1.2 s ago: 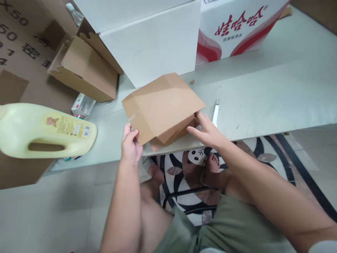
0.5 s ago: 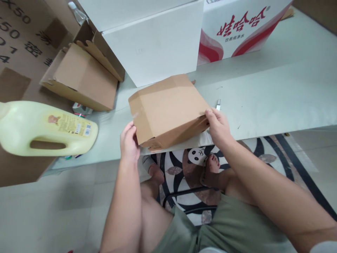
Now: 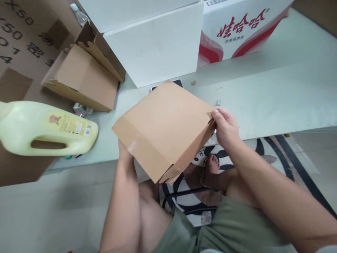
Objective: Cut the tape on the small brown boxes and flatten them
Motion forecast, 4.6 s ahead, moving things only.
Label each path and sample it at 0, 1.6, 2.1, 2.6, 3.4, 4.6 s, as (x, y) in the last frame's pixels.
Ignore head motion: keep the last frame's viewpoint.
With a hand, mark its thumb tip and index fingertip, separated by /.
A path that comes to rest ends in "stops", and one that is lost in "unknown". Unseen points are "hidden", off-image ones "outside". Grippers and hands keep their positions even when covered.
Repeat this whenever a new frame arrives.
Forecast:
small brown cardboard box: (165, 131) (312, 92) (284, 20) stops
small brown cardboard box: (83, 79) (83, 79) (83, 79) (83, 79) (92, 86) (178, 125)
right hand: (210, 110)/(209, 118) (294, 127)/(299, 126) (292, 79)/(297, 76) unknown

